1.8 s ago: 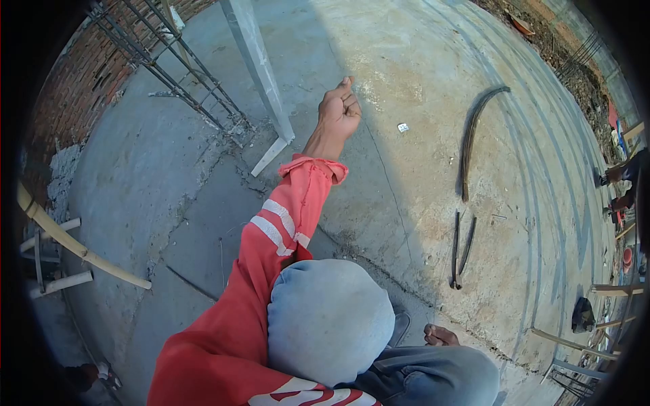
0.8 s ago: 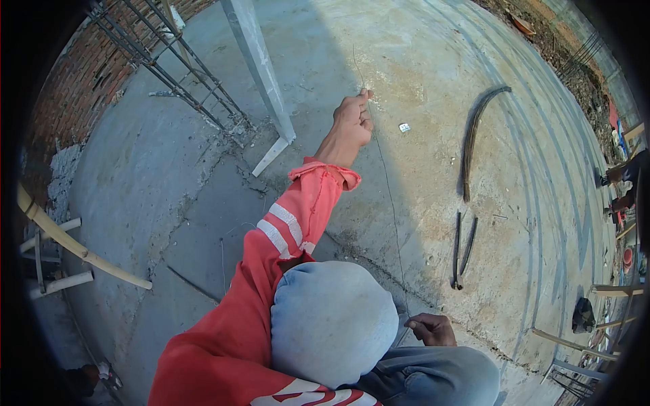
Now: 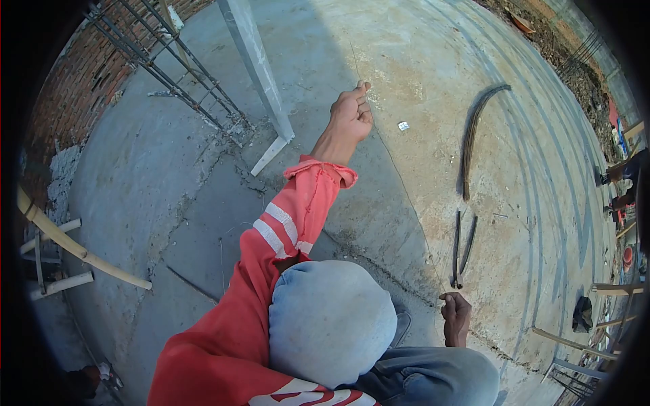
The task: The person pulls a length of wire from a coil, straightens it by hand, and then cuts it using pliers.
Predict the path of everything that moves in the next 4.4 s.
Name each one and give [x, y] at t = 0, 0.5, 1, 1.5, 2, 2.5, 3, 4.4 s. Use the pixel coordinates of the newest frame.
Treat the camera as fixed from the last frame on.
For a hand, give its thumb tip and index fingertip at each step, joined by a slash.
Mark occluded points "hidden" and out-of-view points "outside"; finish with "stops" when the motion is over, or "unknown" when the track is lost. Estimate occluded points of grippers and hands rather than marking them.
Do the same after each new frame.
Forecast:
thin length of wire: [412, 203] [416, 201] [414, 204] [413, 218] [384, 217] [390, 216] [408, 215] [502, 25]
left hand: [360, 79]/[365, 82] [359, 79]/[365, 82] [347, 82]/[352, 84] [369, 104]/[372, 104] [352, 103]/[355, 103] [352, 109]/[350, 108] [359, 96]/[356, 93] outside
right hand: [448, 294]/[441, 299] [459, 296]/[450, 301] [467, 302]/[457, 308] [427, 313]/[424, 312] [405, 326]/[409, 318] [408, 336]/[412, 329] [424, 332]/[426, 323] [523, 45]/[510, 51]

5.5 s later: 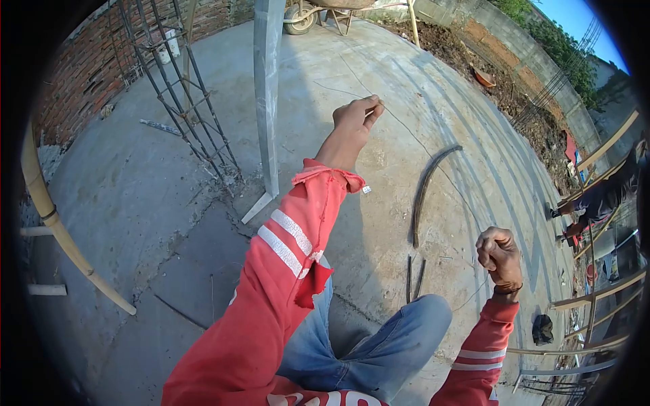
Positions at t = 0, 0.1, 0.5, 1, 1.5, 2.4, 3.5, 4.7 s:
thin length of wire: [452, 183] [467, 183] [488, 200] [473, 211] [471, 219] [443, 236] [465, 214] [435, 233]
left hand: [375, 96]/[374, 96] [383, 97]/[383, 98] [405, 113]/[406, 114] [397, 113]/[397, 115] [389, 113]/[388, 115] [383, 116]/[383, 116] [381, 108]/[383, 109] [379, 111]/[382, 112]
right hand: [473, 247]/[468, 256] [501, 233]/[494, 241] [529, 282]/[519, 285] [521, 302]/[505, 309] [511, 343]/[500, 349] [476, 356]/[470, 364] [522, 315]/[518, 316] [483, 342]/[484, 347]

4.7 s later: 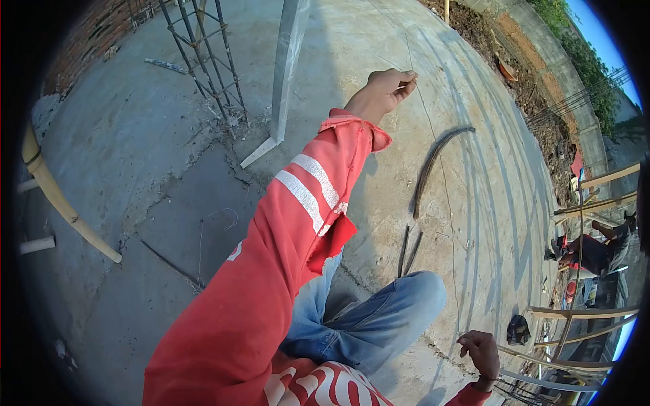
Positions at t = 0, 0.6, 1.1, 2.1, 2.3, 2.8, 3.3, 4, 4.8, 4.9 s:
thin length of wire: [449, 208] [445, 206] [447, 205] [474, 203] [431, 215] [456, 197] [478, 193] [487, 190] [464, 186] [482, 177]
left hand: [411, 71]/[414, 72] [404, 70]/[406, 71] [394, 67]/[396, 69] [384, 65]/[385, 67] [383, 65]/[383, 66] [389, 51]/[391, 51] [469, 108]/[467, 110] [477, 108]/[478, 111] [458, 100]/[459, 103] [450, 96]/[452, 98]
right hand: [472, 330]/[471, 335] [464, 345]/[461, 345] [469, 340]/[465, 345] [517, 331]/[509, 337] [456, 365]/[455, 371] [483, 323]/[477, 330] [476, 209]/[486, 200] [491, 205]/[485, 209] [473, 217]/[469, 219] [487, 220]/[478, 217]

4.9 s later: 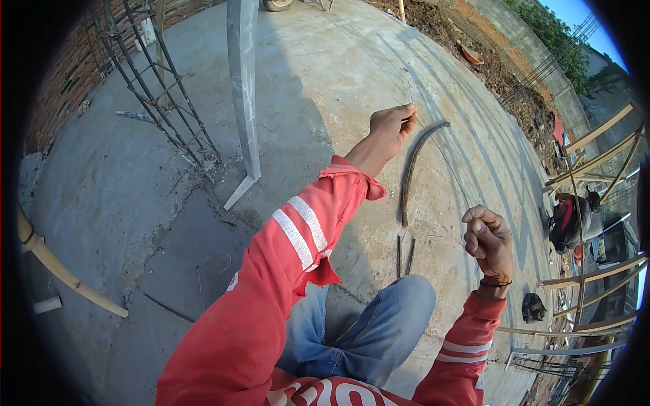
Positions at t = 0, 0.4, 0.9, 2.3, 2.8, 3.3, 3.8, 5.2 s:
thin length of wire: [456, 181] [435, 197] [468, 177] [427, 220] [454, 220] [433, 206] [422, 210] [449, 190]
left hand: [411, 103]/[413, 104] [416, 105]/[417, 107] [409, 89]/[412, 89] [425, 98]/[427, 100] [389, 77]/[387, 80] [417, 95]/[407, 92] [404, 84]/[406, 87] [375, 33]/[382, 34]
right hand: [467, 225]/[458, 223] [442, 231]/[441, 236] [482, 205]/[479, 208] [458, 271]/[455, 275] [459, 267]/[454, 271] [441, 255]/[437, 256] [433, 259]/[429, 261] [467, 237]/[463, 235]

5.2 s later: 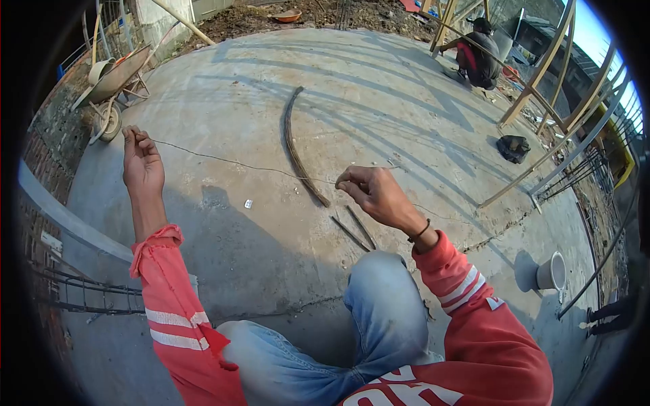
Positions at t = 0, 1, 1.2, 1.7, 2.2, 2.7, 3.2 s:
thin length of wire: [279, 172] outside outside [526, 72] hidden hidden hidden
left hand: [124, 130]/[131, 122] [121, 15]/[125, 10] [110, 17]/[113, 19] [334, 13]/[295, 18] [428, 10]/[424, 12] [461, 14]/[459, 15] [451, 26]/[450, 26]
right hand: [343, 187]/[340, 188] outside outside [532, 73]/[529, 77] [522, 63]/[522, 68] [515, 64]/[514, 68] [520, 50]/[519, 53]

